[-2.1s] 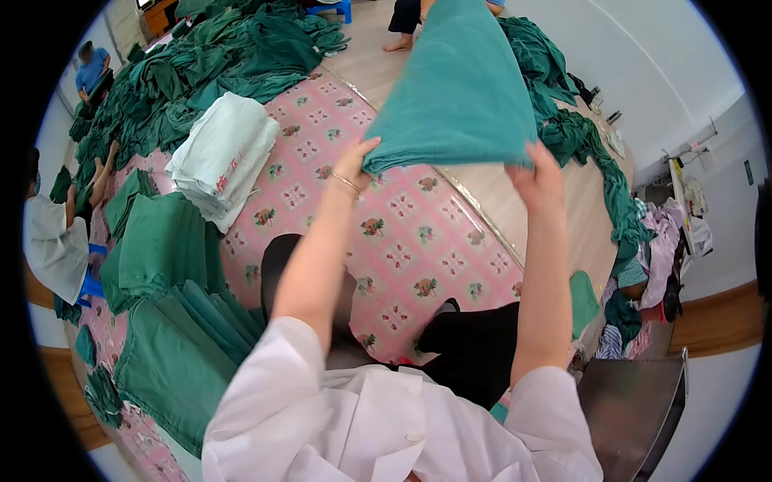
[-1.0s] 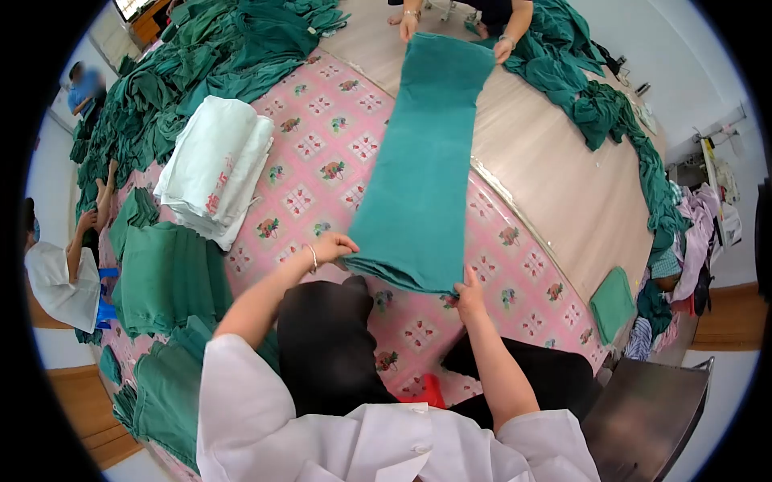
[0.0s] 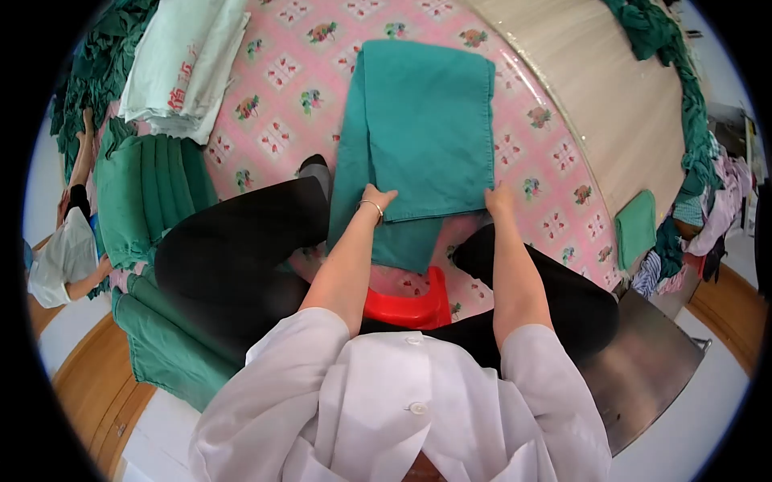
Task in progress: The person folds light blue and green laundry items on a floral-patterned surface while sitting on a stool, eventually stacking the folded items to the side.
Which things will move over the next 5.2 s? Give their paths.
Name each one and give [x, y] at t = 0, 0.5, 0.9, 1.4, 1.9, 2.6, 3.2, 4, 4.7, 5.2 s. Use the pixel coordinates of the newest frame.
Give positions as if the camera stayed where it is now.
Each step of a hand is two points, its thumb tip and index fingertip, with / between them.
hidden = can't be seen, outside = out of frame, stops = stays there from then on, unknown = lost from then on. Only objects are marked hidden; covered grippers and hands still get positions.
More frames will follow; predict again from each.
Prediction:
teal cloth: [422, 139] [406, 163] [399, 153] [405, 148] outside [373, 130] [351, 163] [351, 159] [372, 139] [334, 132]
left hand: [394, 191]/[382, 189] [341, 202]/[350, 188] [347, 198]/[330, 196] [359, 127]/[352, 126] outside [308, 145]/[316, 133] [304, 182]/[314, 177] [300, 152]/[307, 143] [329, 127]/[322, 131] [307, 105]/[303, 101]
right hand: [488, 189]/[496, 185] [452, 229]/[448, 214] [437, 215]/[451, 211] [452, 150]/[447, 151] [557, 41]/[537, 21] [441, 149]/[436, 139] [385, 186]/[389, 188] [391, 185]/[384, 175] [417, 181]/[420, 189] [412, 155]/[415, 151]

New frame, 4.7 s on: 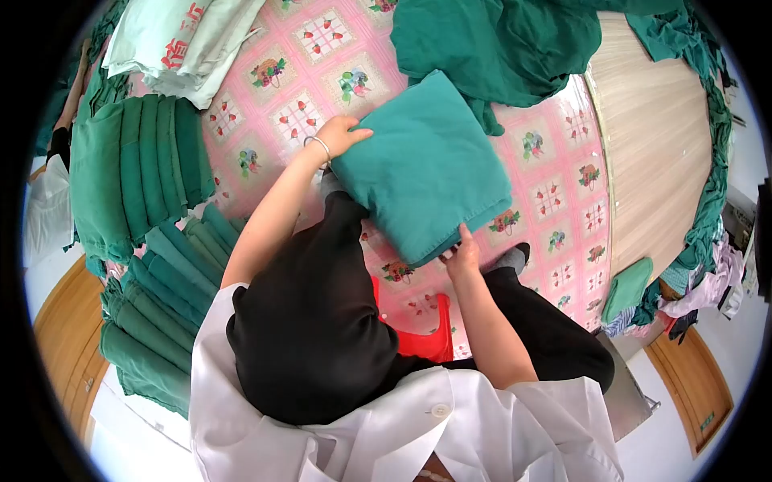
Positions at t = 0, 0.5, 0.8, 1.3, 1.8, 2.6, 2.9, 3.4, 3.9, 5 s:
teal cloth: [422, 166] [399, 173] [84, 396] [170, 431] [181, 405] [149, 387] stops
large dark green sheet with a hole: [497, 48] [497, 48] [497, 48] [497, 48] [497, 48] [497, 48] [497, 48] outside [623, 2] [671, 9]
left hand: [373, 138]/[361, 136] [375, 132]/[362, 112] unknown
right hand: [457, 224]/[454, 226] [475, 217]/[472, 202] outside/[720, 136] unknown

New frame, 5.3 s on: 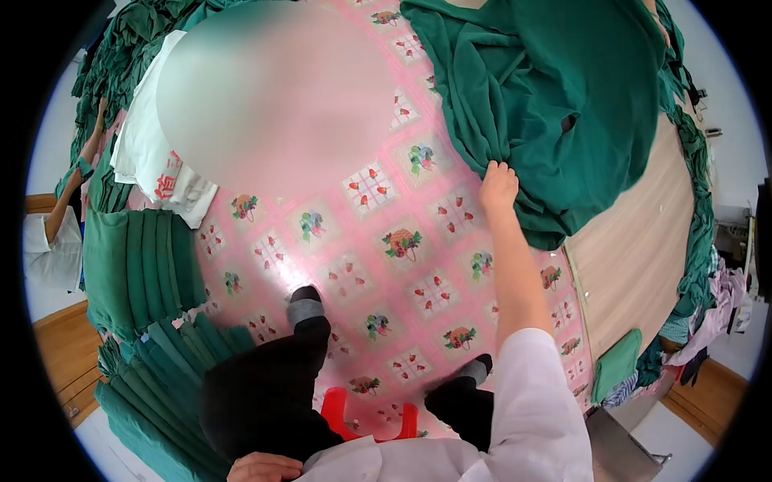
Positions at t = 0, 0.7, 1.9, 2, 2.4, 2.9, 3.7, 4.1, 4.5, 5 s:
large dark green sheet with a hole: [549, 114] [646, 232] [528, 208] [523, 198] [482, 186] [491, 241] hidden outside outside hidden
left hand: outside/[276, 481] outside [291, 242]/[292, 241] [280, 237]/[281, 236] [238, 212]/[236, 207] [484, 376]/[498, 373] [429, 448]/[467, 425] unknown
right hand: [494, 177]/[497, 170] [643, 360]/[644, 346] [588, 297]/[597, 292] [586, 302]/[599, 301] [593, 285]/[593, 279] [513, 371]/[522, 342] unknown

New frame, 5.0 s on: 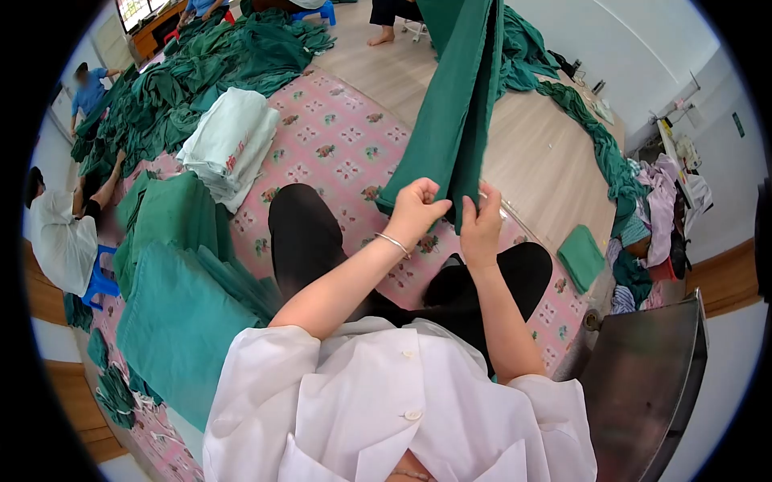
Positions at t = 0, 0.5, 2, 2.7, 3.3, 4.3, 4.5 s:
large dark green sheet with a hole: [456, 114] [418, 83] [443, 85] [401, 115] [394, 174] [389, 165] [389, 179]
left hand: [451, 206]/[441, 199] [430, 190]/[429, 167] [253, 101]/[253, 104] [268, 211]/[266, 208] [289, 240]/[288, 236] [290, 260]/[285, 256] [320, 244]/[318, 228]
right hand: [472, 196]/[473, 187] [438, 161]/[429, 174] [610, 186]/[606, 191] [515, 239]/[519, 245] [490, 268]/[495, 271] [499, 267]/[497, 265] [496, 262]/[491, 260]

